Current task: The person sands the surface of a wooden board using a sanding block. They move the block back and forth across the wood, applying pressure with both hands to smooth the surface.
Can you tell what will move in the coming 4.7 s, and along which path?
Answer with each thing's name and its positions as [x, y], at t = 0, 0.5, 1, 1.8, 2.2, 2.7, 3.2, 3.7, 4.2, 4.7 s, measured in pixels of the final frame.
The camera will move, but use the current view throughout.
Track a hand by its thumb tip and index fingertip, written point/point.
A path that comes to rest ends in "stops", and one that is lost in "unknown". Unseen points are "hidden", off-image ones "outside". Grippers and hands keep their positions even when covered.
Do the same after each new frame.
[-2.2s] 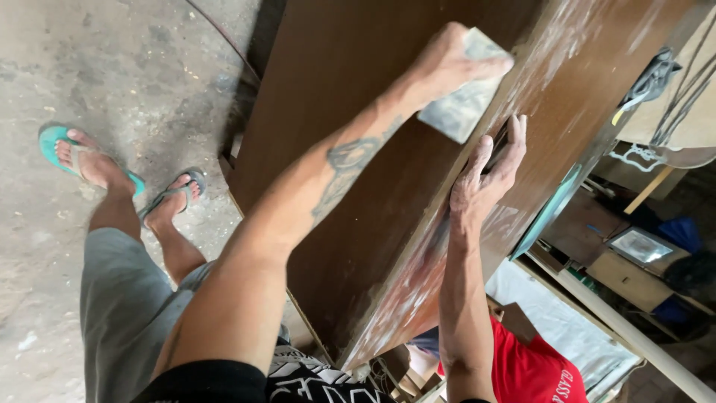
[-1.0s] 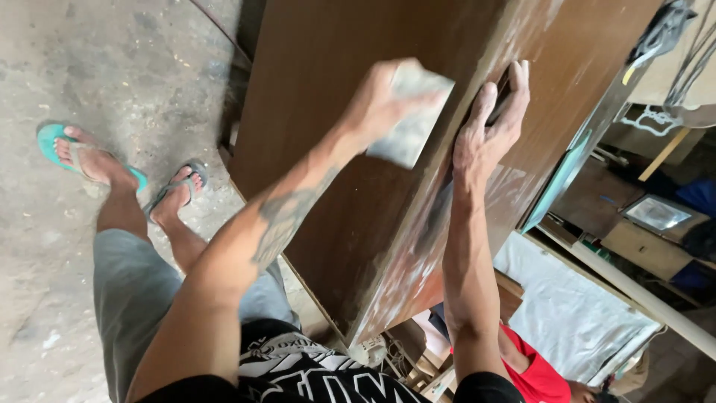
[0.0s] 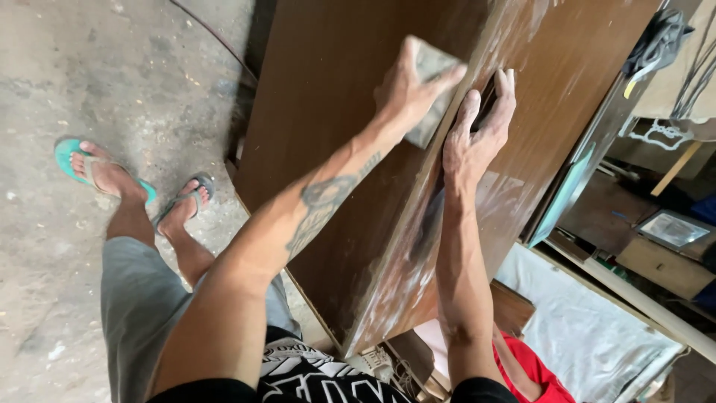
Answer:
gray rectangular sanding block: [428, 92] [438, 71] [396, 163] [386, 186] [370, 211] [384, 241] [411, 172] [433, 125] [432, 124] [357, 309]
left hand: [470, 63]/[428, 46] [477, 47]/[428, 9] [426, 148]/[387, 108] [414, 175]/[372, 136] [399, 202]/[366, 167] [395, 247]/[399, 215] [421, 186]/[429, 148] [437, 147]/[447, 101] [441, 131]/[453, 88] [363, 315]/[373, 290]
right hand: [478, 93]/[504, 70] [477, 95]/[502, 71] [478, 93]/[501, 71] [478, 98]/[507, 80] [477, 96]/[504, 78] [484, 106]/[498, 87] [486, 115]/[488, 98] [488, 115]/[491, 95] [498, 115]/[503, 92] unknown

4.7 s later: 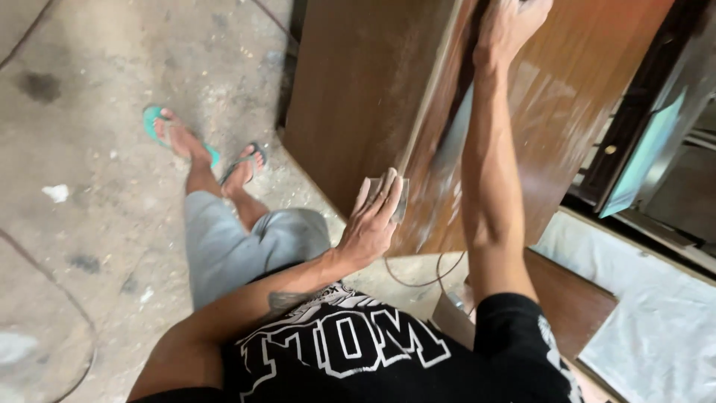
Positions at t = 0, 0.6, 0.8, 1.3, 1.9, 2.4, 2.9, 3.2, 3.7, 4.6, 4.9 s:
gray rectangular sanding block: [387, 201] [385, 215] [386, 198] [374, 245] [377, 232] [345, 293] [357, 237] [365, 231] [373, 206] [344, 266] [348, 247]
left hand: [396, 214]/[401, 175] [401, 213]/[404, 179] [401, 199]/[403, 167] [389, 243]/[385, 221] [395, 227]/[388, 207] [363, 281]/[366, 261] [362, 224]/[354, 201] [375, 223]/[353, 183] [386, 199]/[369, 163] [361, 258]/[345, 223] [363, 247]/[344, 207]

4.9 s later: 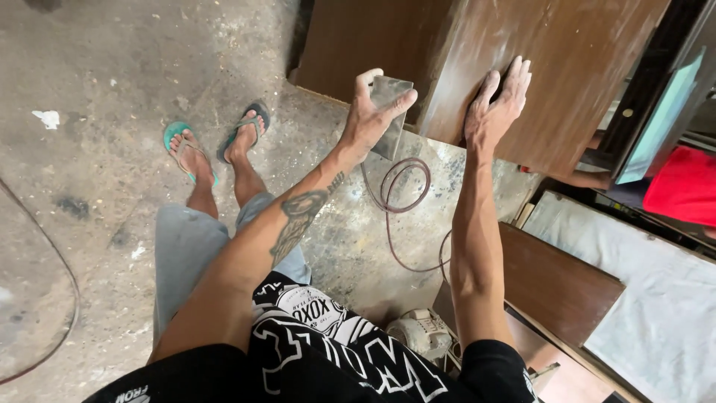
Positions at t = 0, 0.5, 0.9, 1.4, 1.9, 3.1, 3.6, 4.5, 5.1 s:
gray rectangular sanding block: [388, 115] [392, 110] [400, 105] [402, 98] [401, 100] [364, 133] [281, 118] [398, 37] outside
left hand: [412, 99]/[382, 76] [404, 97]/[395, 88] [422, 95]/[405, 88] [422, 94]/[410, 83] [424, 89]/[405, 84] [385, 130]/[376, 110] [302, 102]/[277, 85] [419, 38]/[408, 31] outside
right hand: [497, 74]/[521, 57] [497, 73]/[522, 56] [497, 73]/[521, 57] [497, 75]/[520, 58] [498, 74]/[522, 57] [494, 74]/[518, 58] [490, 70]/[518, 54] [434, 59]/[465, 37] outside

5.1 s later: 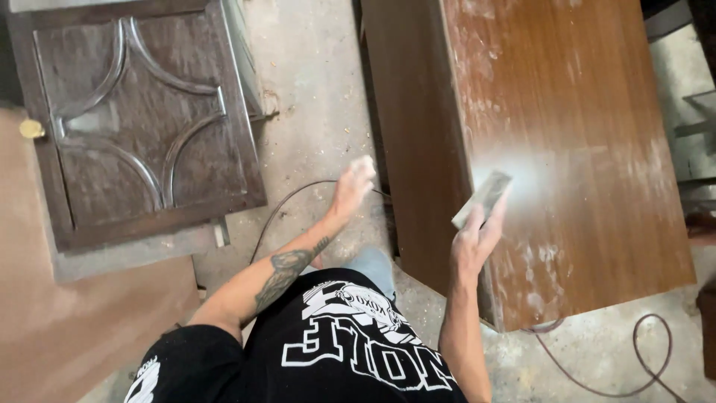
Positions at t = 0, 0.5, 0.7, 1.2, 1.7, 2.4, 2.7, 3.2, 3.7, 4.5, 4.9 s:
gray rectangular sanding block: [482, 199] [413, 170] [449, 189] [497, 202] [486, 228] [509, 168] [517, 167] [514, 176] [508, 192] [515, 179] [504, 197]
left hand: [370, 168]/[372, 162] [414, 157]/[410, 151] [455, 177]/[449, 176] [512, 201]/[509, 199] [507, 165]/[509, 177] [436, 42]/[450, 36] outside outside outside outside outside
right hand: [473, 206]/[491, 182] [416, 163]/[416, 156] [468, 177]/[467, 173] [510, 206]/[510, 209] [479, 227]/[487, 232] [518, 159]/[528, 185] [526, 163]/[530, 181] [524, 175]/[524, 190] [517, 188]/[521, 208] [524, 176]/[520, 196] [516, 192]/[518, 215]

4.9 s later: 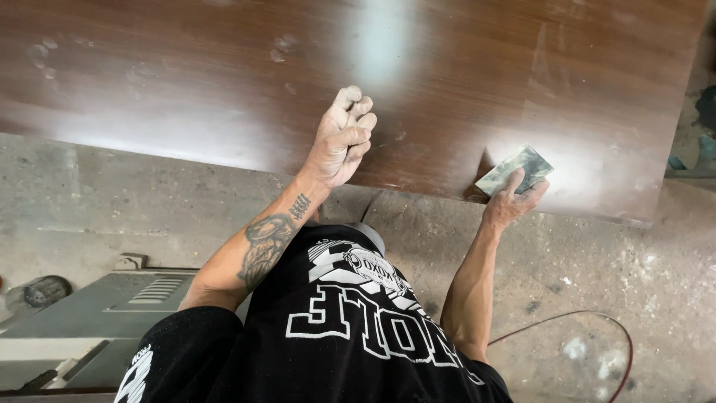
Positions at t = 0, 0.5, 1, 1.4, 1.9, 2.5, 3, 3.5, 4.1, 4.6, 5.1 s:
gray rectangular sanding block: [515, 175] [514, 174] [514, 175] [513, 178] [518, 224] [493, 292] [480, 264] [503, 231] [545, 227] [566, 234] [574, 229]
left hand: [372, 136]/[355, 103] [368, 137]/[356, 101] [368, 140]/[357, 105] [381, 141]/[366, 108] [443, 195]/[468, 180] [332, 25]/outside [522, 213]/[557, 194] [563, 220]/[585, 207] [590, 214]/[590, 204] unknown
right hand: [519, 166]/[541, 172] [518, 166]/[541, 171] [519, 165]/[542, 170] [518, 172]/[539, 174] [531, 229]/[542, 230] [500, 296]/[496, 300] [484, 267]/[485, 265] [522, 232]/[506, 232] [565, 226]/[538, 225] [589, 234]/[565, 230] [596, 231]/[576, 224]

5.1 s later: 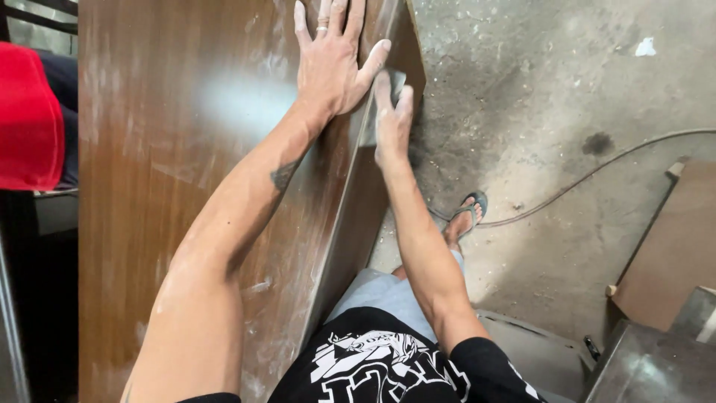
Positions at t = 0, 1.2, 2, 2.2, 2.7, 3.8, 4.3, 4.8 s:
gray rectangular sanding block: [383, 106] [383, 113] [401, 51] [389, 84] [402, 43] [378, 117] [393, 153] [377, 120]
left hand: [388, 44]/outside [373, 35]/outside [371, 35]/outside [371, 33]/outside [370, 37]/outside [369, 33]/outside [372, 35]/[360, 1] [373, 29]/outside
right hand: [384, 79]/[382, 92] [387, 69]/[387, 85] [403, 11]/[406, 37] [392, 36]/[395, 61] [404, 2]/[405, 19] [380, 79]/[383, 97] [386, 139]/[400, 136] [368, 120]/[379, 92]

